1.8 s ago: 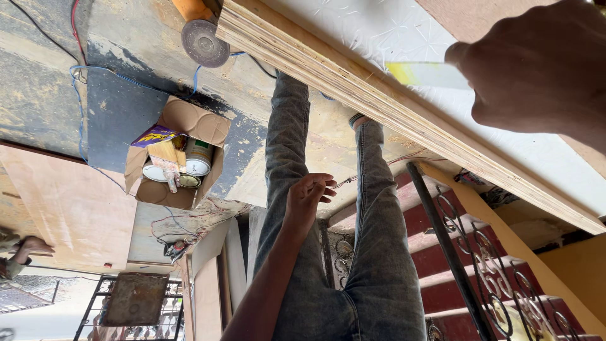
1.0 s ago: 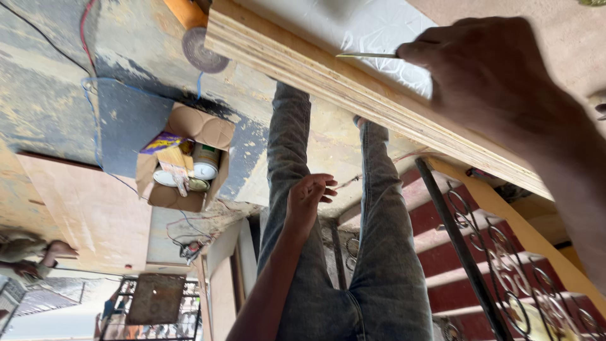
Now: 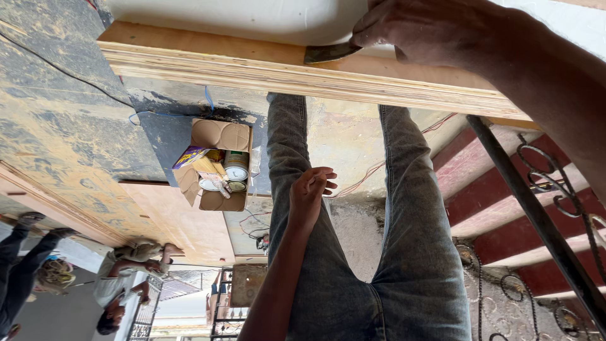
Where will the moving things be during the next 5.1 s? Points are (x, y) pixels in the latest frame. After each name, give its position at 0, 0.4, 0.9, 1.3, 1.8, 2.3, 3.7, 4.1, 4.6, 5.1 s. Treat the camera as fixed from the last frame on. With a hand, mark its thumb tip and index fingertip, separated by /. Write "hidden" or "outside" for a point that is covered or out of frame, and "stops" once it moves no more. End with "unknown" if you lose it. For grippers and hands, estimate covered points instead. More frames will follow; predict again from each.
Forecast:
white laminate strip glue spreader: (343, 49) (383, 46) (364, 40) (347, 34) (377, 49) (396, 55) (311, 33) (420, 27) (421, 62) (449, 57)
right hand: (393, 40)/(360, 38) (437, 32)/(400, 31) unknown

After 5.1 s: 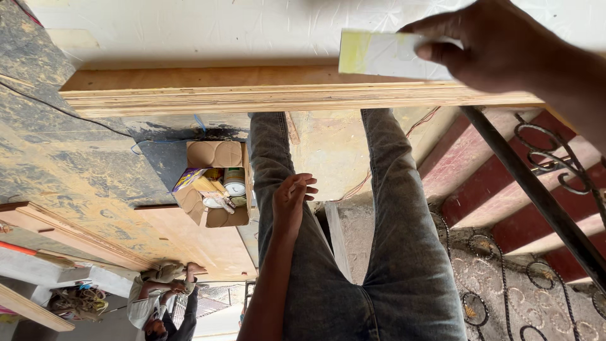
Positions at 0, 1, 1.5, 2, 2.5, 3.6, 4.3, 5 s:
white laminate strip glue spreader: (402, 55) (392, 62) (385, 82) (379, 136) (413, 137) (420, 43) (252, 50) (249, 43)
left hand: (304, 179)/(310, 174) (309, 177)/(316, 172) (351, 187)/(353, 169) (401, 159)/(421, 130) (410, 164)/(409, 161) (402, 170)/(405, 159) (348, 181)/(358, 178) (337, 176)/(348, 174)
right hand: (424, 56)/(409, 43) (449, 83)/(422, 43) (444, 92)/(406, 66) (396, 159)/(407, 136) (433, 173)/(454, 110) (427, 54)/(416, 47) (254, 50)/(246, 44) (248, 54)/(242, 57)

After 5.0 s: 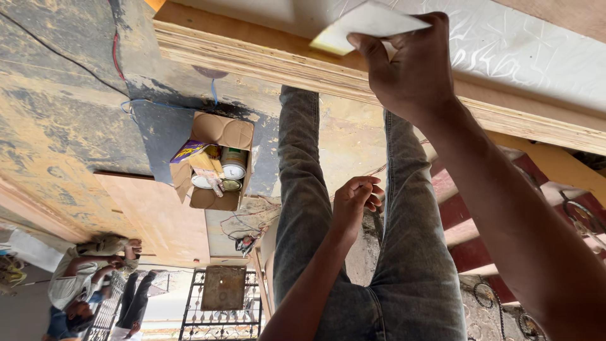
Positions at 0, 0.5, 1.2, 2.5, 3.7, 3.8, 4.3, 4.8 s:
white laminate strip glue spreader: (369, 24) (415, 39) (525, 61) (511, 56) (477, 64) (502, 54) (534, 37) (537, 64)
left hand: (370, 182)/(378, 182) (372, 181)/(380, 180) (386, 178)/(391, 178) (381, 175)/(385, 175) stops
right hand: (363, 36)/(354, 36) (408, 39)/(400, 45) (514, 58)/(504, 57) (502, 54)/(491, 54) (469, 57)/(457, 57) (487, 56)/(476, 57) (514, 47)/(512, 43) (509, 67)/(505, 63)

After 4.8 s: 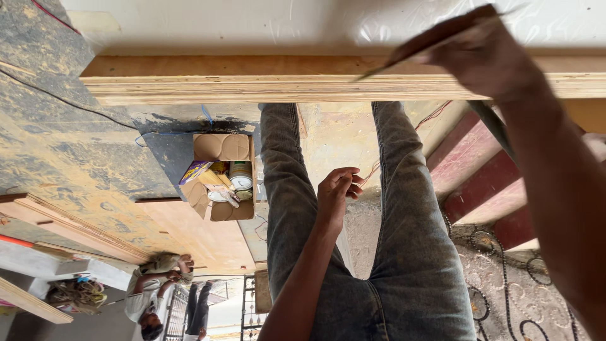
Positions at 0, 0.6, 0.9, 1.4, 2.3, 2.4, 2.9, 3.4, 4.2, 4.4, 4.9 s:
white laminate strip glue spreader: (436, 43) (165, 52) (176, 49) (339, 31) (297, 14) (342, 10) (389, 1) (340, 47) (350, 60) (377, 69) (468, 60)
right hand: (410, 53)/(405, 50) (161, 71)/(148, 67) (177, 56)/(168, 55) (326, 46)/(315, 41) (298, 26)/(290, 26) (335, 23)/(326, 24) (388, 18)/(383, 11) (345, 47)/(336, 47) (346, 55)/(333, 55) (369, 55)/(355, 59) (448, 60)/(452, 53)

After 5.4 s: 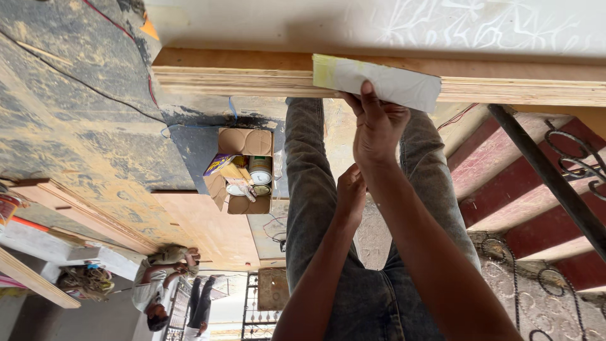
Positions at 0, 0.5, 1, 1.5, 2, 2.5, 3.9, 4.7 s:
white laminate strip glue spreader: (376, 82) (268, 52) (264, 50) (180, 59) outside outside outside outside
left hand: (371, 168)/(376, 171) (360, 167)/(366, 171) (349, 160)/(356, 159) (341, 161)/(350, 161) (357, 164)/(366, 163) (422, 132)/(431, 127) (439, 142)/(447, 137) (439, 143)/(447, 141)
right hand: (367, 84)/(368, 76) (255, 57)/(257, 52) (247, 54)/(252, 50) (175, 69)/(177, 63) (432, 13)/(438, 14) outside outside outside

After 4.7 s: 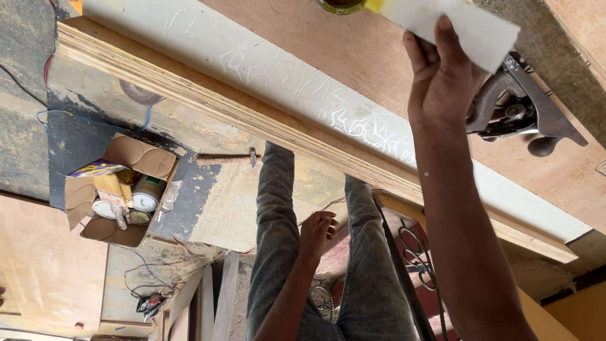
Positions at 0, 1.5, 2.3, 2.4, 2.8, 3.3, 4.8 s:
white laminate strip glue spreader: (445, 24) (405, 169) (356, 91) (359, 95) (368, 107) (351, 114) (322, 109)
left hand: (328, 218)/(334, 218) (371, 227)/(376, 225) (359, 228)/(366, 225) (355, 227)/(361, 224) (340, 231)/(346, 229) stops
right hand: (445, 24)/(452, 12) (406, 181)/(401, 170) (373, 97)/(366, 94) unknown

